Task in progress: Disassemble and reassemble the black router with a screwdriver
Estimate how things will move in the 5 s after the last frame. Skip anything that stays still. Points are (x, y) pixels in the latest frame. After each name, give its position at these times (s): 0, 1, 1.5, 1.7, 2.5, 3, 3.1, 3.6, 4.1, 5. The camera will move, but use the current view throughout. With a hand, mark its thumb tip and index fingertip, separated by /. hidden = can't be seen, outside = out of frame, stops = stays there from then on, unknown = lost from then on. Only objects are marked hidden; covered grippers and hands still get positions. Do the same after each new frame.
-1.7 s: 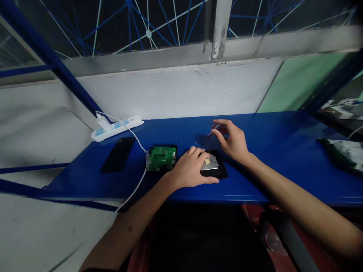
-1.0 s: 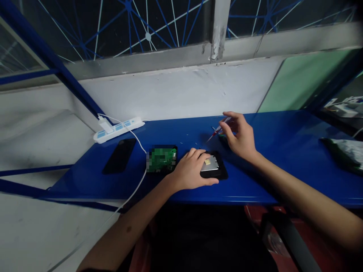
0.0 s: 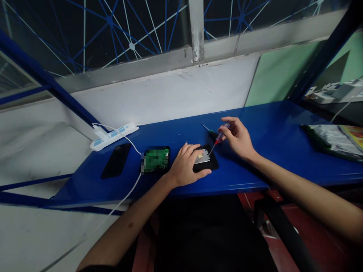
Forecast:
screwdriver with red and clear handle: (219, 138) (219, 141) (219, 142) (219, 141) (219, 141) (219, 141) (219, 141) (218, 141) (217, 142) (208, 142)
left hand: (211, 172)/(204, 154) (211, 173)/(207, 161) (210, 172)/(210, 161) (210, 171)/(209, 161) (210, 171)/(209, 161) (210, 171)/(209, 161) (210, 171)/(209, 161) (210, 171)/(209, 160) (210, 171)/(209, 161) (206, 173)/(192, 148)
right hand: (222, 128)/(222, 120) (220, 130)/(220, 123) (221, 130)/(220, 123) (221, 129)/(220, 123) (222, 129)/(221, 123) (221, 129)/(220, 124) (221, 130)/(220, 125) (221, 130)/(220, 124) (220, 133)/(217, 124) (212, 137)/(204, 125)

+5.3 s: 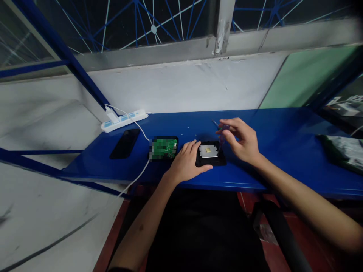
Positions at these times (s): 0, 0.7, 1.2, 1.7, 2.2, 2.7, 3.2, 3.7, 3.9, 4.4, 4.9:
right hand: (224, 133)/(220, 122) (222, 135)/(221, 121) (230, 132)/(221, 118) (229, 132)/(224, 117) (226, 133)/(222, 117) (230, 132)/(222, 117) (228, 131)/(222, 118) (225, 134)/(228, 113) (218, 138)/(222, 127) (226, 133)/(222, 120) (222, 136)/(219, 122)

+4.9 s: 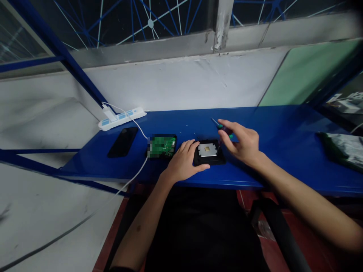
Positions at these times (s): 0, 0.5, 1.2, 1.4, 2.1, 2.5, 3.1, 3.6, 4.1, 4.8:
screwdriver with red and clear handle: (220, 138) (217, 128) (213, 131) (214, 130) (214, 133) (214, 134) (214, 135) (214, 135) (214, 135) (197, 134)
right hand: (220, 134)/(217, 120) (221, 128)/(225, 118) (214, 132)/(218, 126) (215, 131)/(220, 125) (221, 124)/(223, 119) (219, 126)/(221, 121) (218, 127)/(221, 122) (218, 126)/(221, 121) (218, 127)/(221, 121) (195, 130)/(188, 120)

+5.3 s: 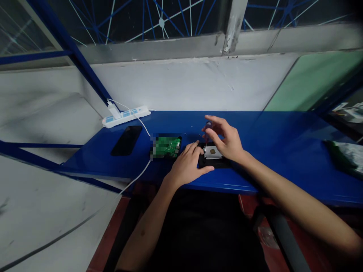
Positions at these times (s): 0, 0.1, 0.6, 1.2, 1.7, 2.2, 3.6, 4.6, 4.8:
right hand: (209, 132)/(205, 116) (208, 132)/(205, 121) (215, 126)/(208, 119) (211, 129)/(205, 118) (215, 129)/(205, 116) (209, 132)/(204, 119) (208, 133)/(204, 118) (207, 133)/(203, 120) (214, 130)/(204, 117)

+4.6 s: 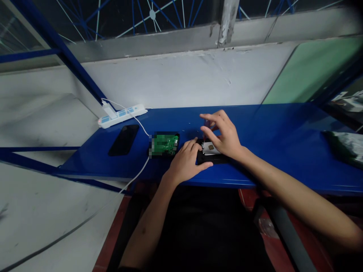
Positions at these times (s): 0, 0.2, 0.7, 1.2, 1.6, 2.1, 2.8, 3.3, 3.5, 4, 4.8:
screwdriver with red and clear handle: hidden hidden hidden hidden hidden hidden hidden hidden hidden (217, 121) (229, 126)
right hand: (204, 129)/(199, 116) (211, 126)/(199, 113) (210, 127)/(200, 113) (205, 130)/(200, 118) (209, 126)/(200, 115) (208, 126)/(201, 117) (202, 127)/(201, 121) (203, 132)/(196, 120) (213, 117)/(213, 102) (215, 122)/(216, 118) (235, 118)/(233, 115)

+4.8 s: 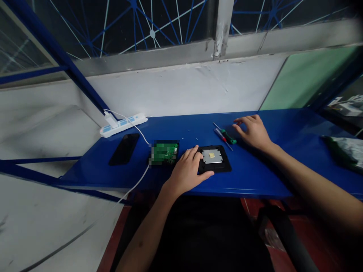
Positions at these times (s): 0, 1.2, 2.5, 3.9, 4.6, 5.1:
black router cover with metal plate: (213, 158) (250, 163) stops
green circuit board: (164, 153) (169, 149) (206, 155) (205, 154) (205, 153) (208, 147)
black router case shell: (164, 155) (169, 152) (205, 157) (203, 157) (204, 158) (205, 161)
left hand: (213, 174)/(203, 162) (174, 157)/(170, 140) (202, 171)/(194, 138) (201, 175)/(195, 142) (200, 174)/(191, 136) (202, 167)/(190, 131)
right hand: (233, 126)/(232, 122) (236, 124)/(233, 124) (234, 126)/(232, 125) (218, 168)/(216, 153) (218, 159)/(210, 138) (220, 154)/(216, 134)

